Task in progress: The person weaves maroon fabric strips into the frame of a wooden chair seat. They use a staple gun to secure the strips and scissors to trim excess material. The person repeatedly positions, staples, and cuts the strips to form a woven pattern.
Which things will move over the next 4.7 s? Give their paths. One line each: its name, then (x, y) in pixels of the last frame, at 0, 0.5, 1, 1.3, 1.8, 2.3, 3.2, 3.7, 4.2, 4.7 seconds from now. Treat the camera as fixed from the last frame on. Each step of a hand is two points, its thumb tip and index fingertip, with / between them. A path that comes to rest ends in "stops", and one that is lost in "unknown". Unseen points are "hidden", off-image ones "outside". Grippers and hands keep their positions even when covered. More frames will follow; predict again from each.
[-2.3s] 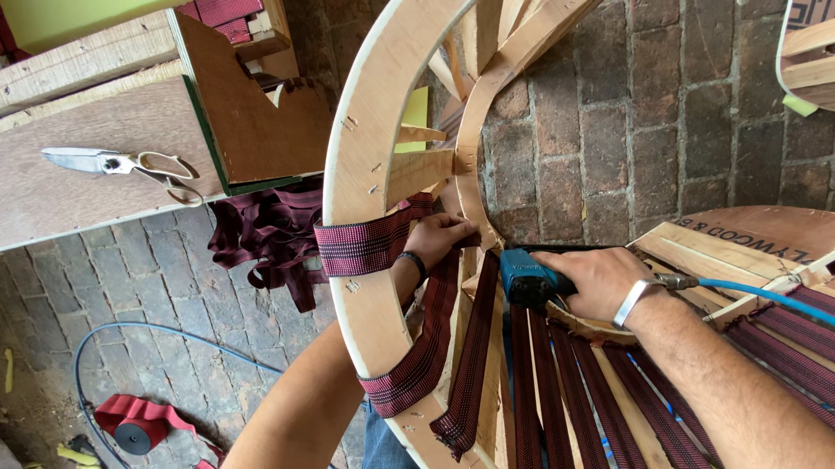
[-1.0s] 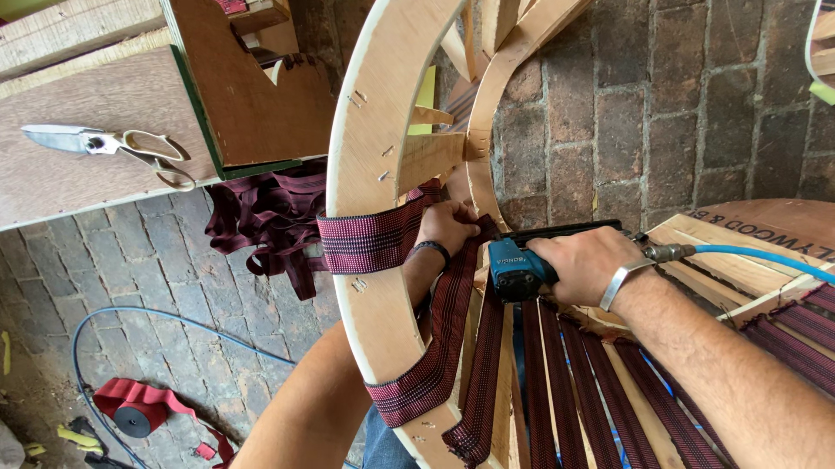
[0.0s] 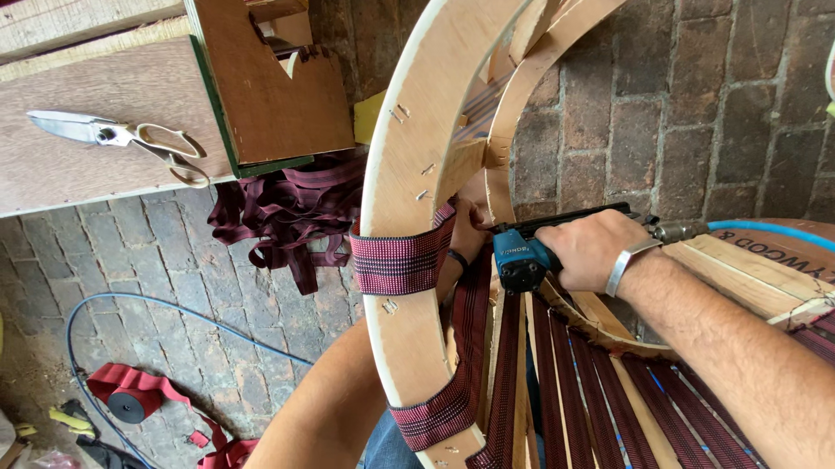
blue pneumatic staple gun: (532, 257) (529, 264) (541, 278) (593, 359) (536, 451) outside (463, 433) (443, 459) (435, 467) outside
long maroon webbing strip: (467, 313) (468, 308) (476, 312) (466, 307) (443, 307) (451, 308) (478, 273) (473, 292) (480, 307) (479, 312)
left hand: (492, 235)/(478, 213) (494, 238)/(480, 207) (483, 244)/(473, 232) (382, 256)/(385, 265) (509, 294)/(495, 279) (551, 289)/(549, 318) (443, 334)/(417, 349) (432, 329)/(422, 324) (443, 346)/(425, 335) (444, 358)/(424, 344)
right hand: (573, 274)/(553, 252) (568, 275)/(553, 256) (585, 294)/(569, 271) (607, 413)/(619, 339) outside outside (419, 425)/(443, 429) (396, 440)/(392, 437) (388, 446)/(414, 420) outside/(496, 449)

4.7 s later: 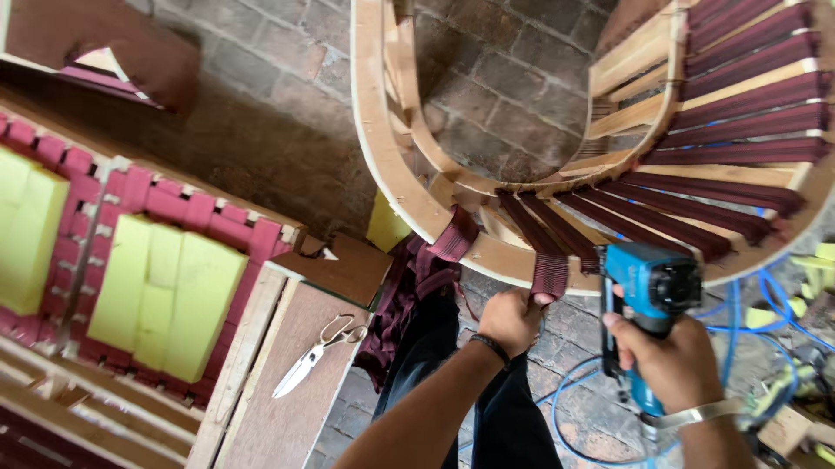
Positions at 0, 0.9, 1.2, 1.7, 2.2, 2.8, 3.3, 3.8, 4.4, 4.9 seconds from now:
blue pneumatic staple gun: (647, 306) (570, 256) (568, 247) (615, 290) (610, 314) (621, 215) (557, 166) (550, 152) (507, 206) (503, 212)
long maroon webbing strip: (548, 275) (444, 233) (444, 255) (465, 280) (481, 297) (480, 297) (449, 266) (483, 223) (468, 352) (486, 356)
left hand: (552, 303)/(539, 313) (446, 241)/(438, 229) (438, 262)/(442, 256) (419, 253)/(433, 262) (471, 228)/(476, 241) (396, 250)/(404, 252) (485, 234)/(481, 236) (461, 223)/(462, 229) (460, 225)/(459, 230) (451, 226)/(450, 228)
right hand: (610, 324)/(613, 298) (553, 294)/(567, 284) (559, 287)/(570, 275) (604, 333)/(619, 331) (606, 351)/(612, 333) (642, 256)/(639, 236) (593, 179)/(566, 150) (577, 161)/(554, 143) (534, 191)/(499, 195) (526, 201)/(498, 198)

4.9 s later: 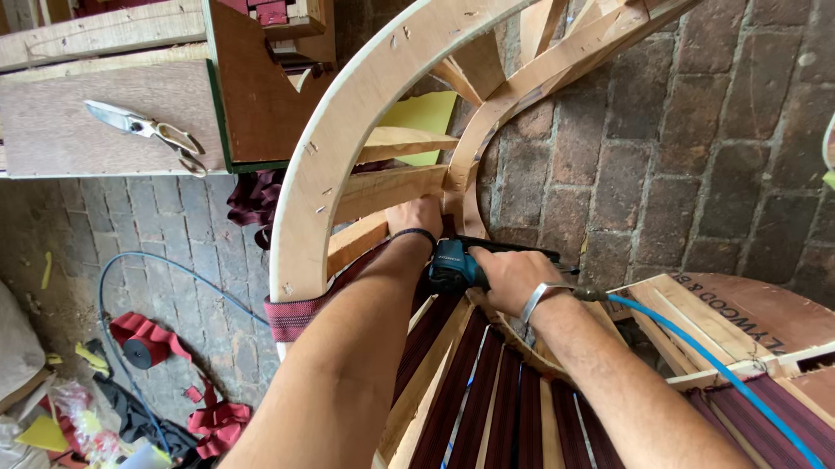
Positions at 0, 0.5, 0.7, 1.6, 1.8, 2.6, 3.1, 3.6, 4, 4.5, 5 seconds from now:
blue pneumatic staple gun: (462, 267) (464, 260) (464, 257) (474, 249) (474, 253) (473, 250) (467, 251) (479, 264) (475, 258) (475, 251) (582, 448)
long maroon webbing strip: (320, 306) (319, 309) (320, 310) (314, 327) (313, 331) (312, 335) (302, 316) (408, 238) (411, 234) (425, 230) (439, 238)
left hand: (432, 204)/(431, 203) (430, 207)/(430, 205) (433, 206)/(433, 205) (433, 208)/(438, 202) (435, 203)/(439, 197) (437, 201)/(435, 203) (412, 260)/(413, 249) (398, 276)/(399, 266) (405, 277)/(403, 270) (414, 268)/(409, 261) (415, 293)/(413, 276)
right hand: (486, 290)/(479, 252) (498, 275)/(491, 259) (499, 273)/(492, 257) (507, 262)/(479, 236) (506, 263)/(476, 234) (506, 267)/(483, 239) (503, 267)/(485, 244) (517, 286)/(492, 245) (512, 281)/(490, 241) (509, 271)/(495, 247) outside/(613, 436)

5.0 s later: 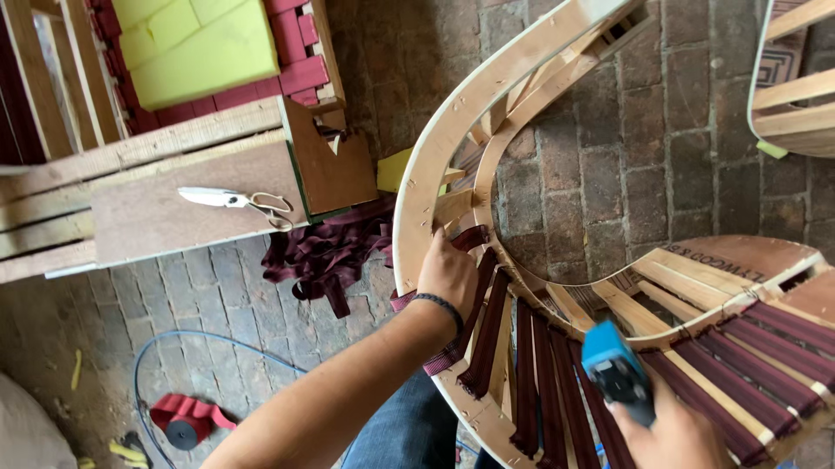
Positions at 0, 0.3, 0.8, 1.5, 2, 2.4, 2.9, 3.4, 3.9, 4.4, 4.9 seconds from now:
blue pneumatic staple gun: (617, 373) (608, 457) (455, 424) (421, 385) (399, 374) (383, 366) (367, 331) (434, 431) outside (265, 349) (121, 234)
long maroon webbing strip: (467, 240) (462, 242) (422, 244) (420, 267) (437, 263) (445, 285) (456, 283) (455, 283) (441, 250) stops
left hand: (458, 286)/(451, 276) (452, 279)/(442, 268) (473, 243)/(456, 220) (400, 295)/(378, 314) (402, 282)/(402, 282) (405, 295)/(407, 297) (407, 299)/(409, 296) (408, 294)/(409, 289) (410, 284)/(410, 276) (312, 330)/(328, 316) (126, 230)/(154, 229)
right hand: (614, 400)/(636, 353) (558, 446)/(589, 420) (417, 416)/(436, 412) (395, 362)/(393, 375) (366, 354)/(365, 369) (359, 352)/(364, 351) (354, 327)/(373, 313) (405, 421)/(448, 412) (420, 461)/(494, 454) (310, 374)/(323, 323) (219, 229)/(205, 208)

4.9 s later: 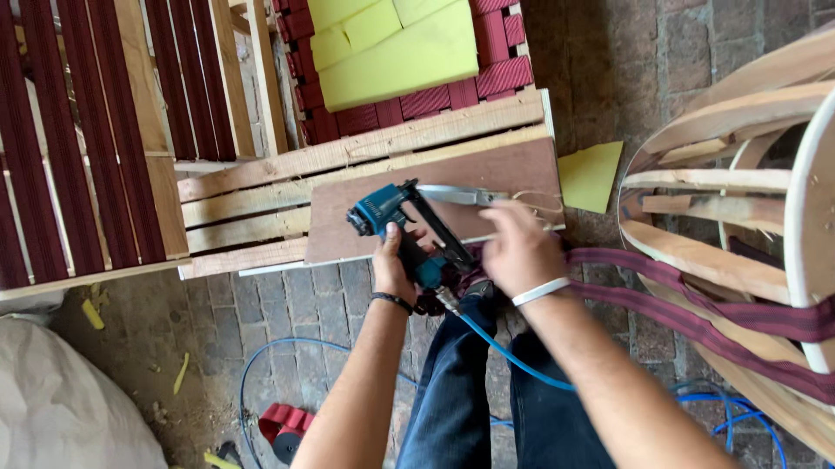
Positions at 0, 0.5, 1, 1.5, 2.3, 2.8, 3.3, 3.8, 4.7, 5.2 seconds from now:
blue pneumatic staple gun: (407, 234) (389, 210) (365, 223) stops
large brass-handled scissors: (483, 198) (526, 239) outside outside outside outside outside outside (489, 202) (474, 228)
long maroon webbing strip: (639, 264) (639, 264) (634, 348) (632, 355) (674, 443) (643, 421) (620, 406) (595, 402) (461, 292) (465, 271)
left hand: (391, 225)/(403, 225) (391, 220)/(383, 217) (699, 394)/(676, 329) (755, 419)/(736, 435) outside outside outside (687, 461)/outside (443, 301)/(452, 314) (423, 286)/(427, 302)
right hand: (499, 244)/(490, 221) (537, 278)/(555, 277) outside outside outside outside outside outside (502, 251)/(505, 235) (376, 301)/(371, 268)

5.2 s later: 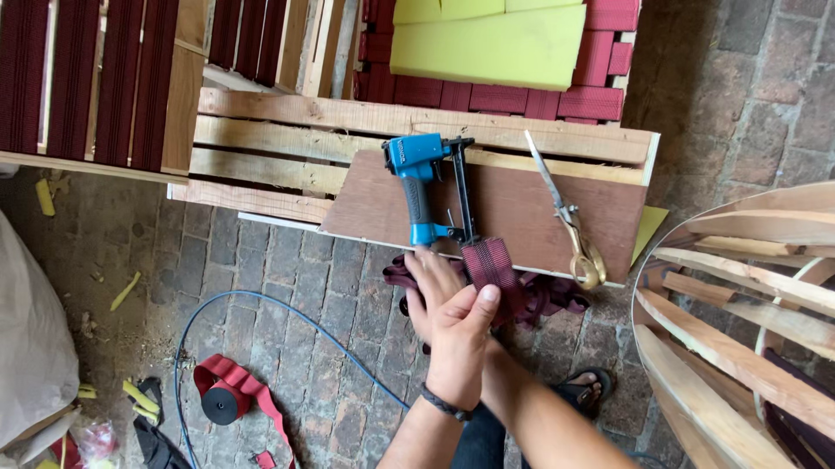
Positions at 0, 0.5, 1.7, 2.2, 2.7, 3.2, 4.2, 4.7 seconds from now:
blue pneumatic staple gun: (428, 185) (424, 220) outside outside outside outside outside outside
long maroon webbing strip: (492, 274) (568, 255) outside outside outside outside hidden outside
left hand: (492, 288)/(495, 308) (556, 266)/(572, 276) outside unknown
right hand: (411, 292)/(413, 254) (425, 253)/(433, 219) outside outside outside outside outside outside

